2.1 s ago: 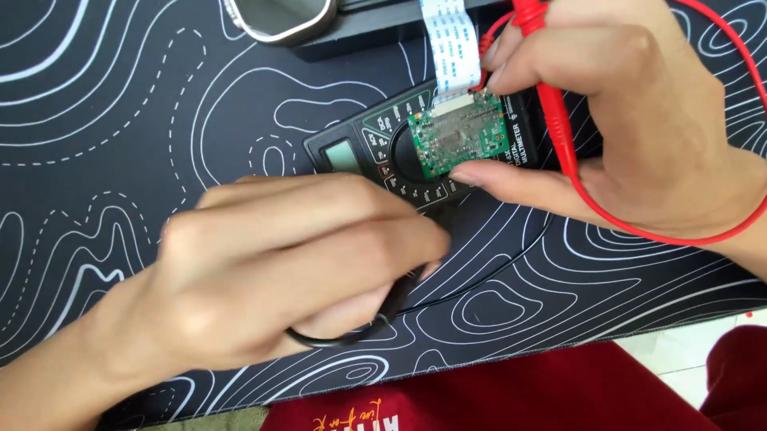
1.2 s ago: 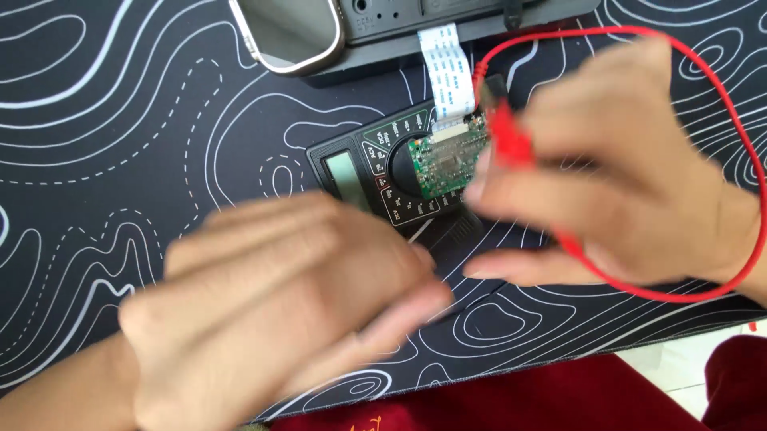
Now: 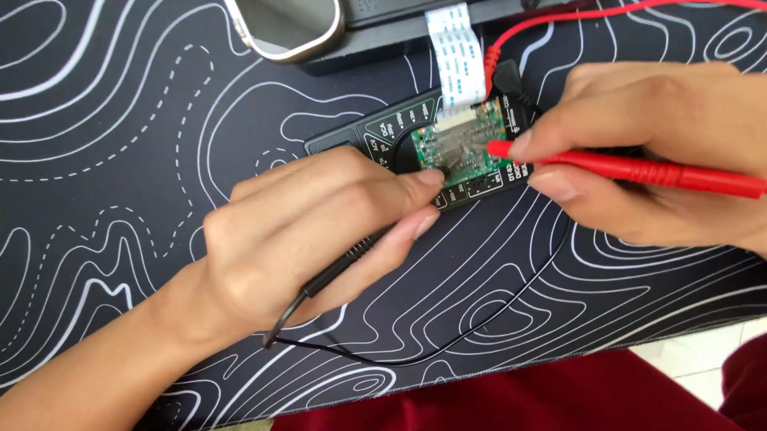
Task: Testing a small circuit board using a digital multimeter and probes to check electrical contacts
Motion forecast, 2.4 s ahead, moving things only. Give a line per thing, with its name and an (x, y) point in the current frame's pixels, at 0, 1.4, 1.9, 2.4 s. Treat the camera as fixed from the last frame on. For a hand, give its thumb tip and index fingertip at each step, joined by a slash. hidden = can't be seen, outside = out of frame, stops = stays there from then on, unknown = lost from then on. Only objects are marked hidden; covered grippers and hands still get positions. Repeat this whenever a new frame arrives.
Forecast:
red multimeter probe: (623, 169) (619, 154) (610, 147) (617, 156)
black multimeter probe: (366, 244) (379, 243) (383, 236) (377, 238)
left hand: (428, 212)/(421, 207) (428, 199)/(432, 176) (430, 190)/(436, 172) (418, 204)/(441, 168)
right hand: (535, 177)/(508, 150) (539, 158)/(520, 122) (539, 160)/(523, 124) (538, 167)/(522, 150)

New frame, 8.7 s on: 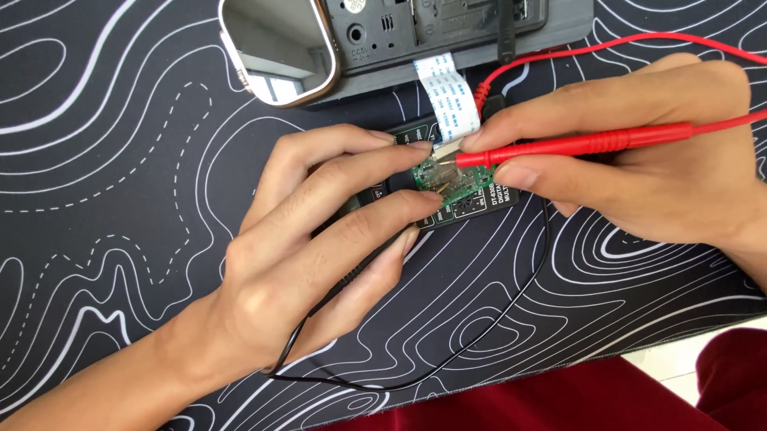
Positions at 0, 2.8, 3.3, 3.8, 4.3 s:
red multimeter probe: (573, 145) hidden (621, 144) stops

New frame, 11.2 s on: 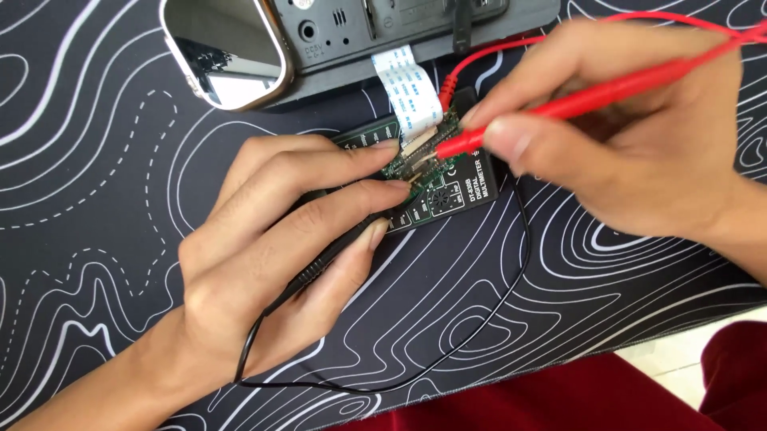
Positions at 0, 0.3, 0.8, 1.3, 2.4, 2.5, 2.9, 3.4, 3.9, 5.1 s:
red multimeter probe: (561, 109) (551, 121) (540, 133) (547, 121) (555, 132) (564, 117) (555, 137) (552, 137) (567, 123) (558, 132)
left hand: (379, 222)/(398, 189) (378, 223)/(398, 186) (386, 230)/(405, 186) (379, 229)/(401, 186) (382, 220)/(404, 177) (384, 222)/(405, 179) (379, 223)/(405, 180) (371, 219)/(396, 178) stops
right hand: (486, 112)/(480, 108) (480, 130)/(476, 115) (476, 147)/(469, 130) (489, 131)/(478, 118) (492, 138)/(483, 115) (492, 135)/(484, 110) (491, 146)/(486, 118) (492, 150)/(484, 121) (496, 137)/(482, 116) (494, 143)/(485, 111)

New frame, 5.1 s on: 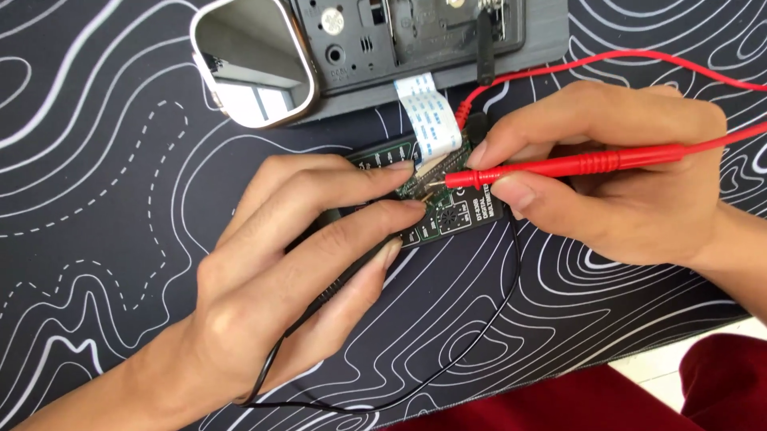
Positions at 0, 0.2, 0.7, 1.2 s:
red multimeter probe: (561, 166) (559, 162) (569, 165) (575, 138)
right hand: (501, 173)/(493, 143) (498, 169)/(490, 144) (503, 165)/(500, 138) (509, 138)/(504, 121)

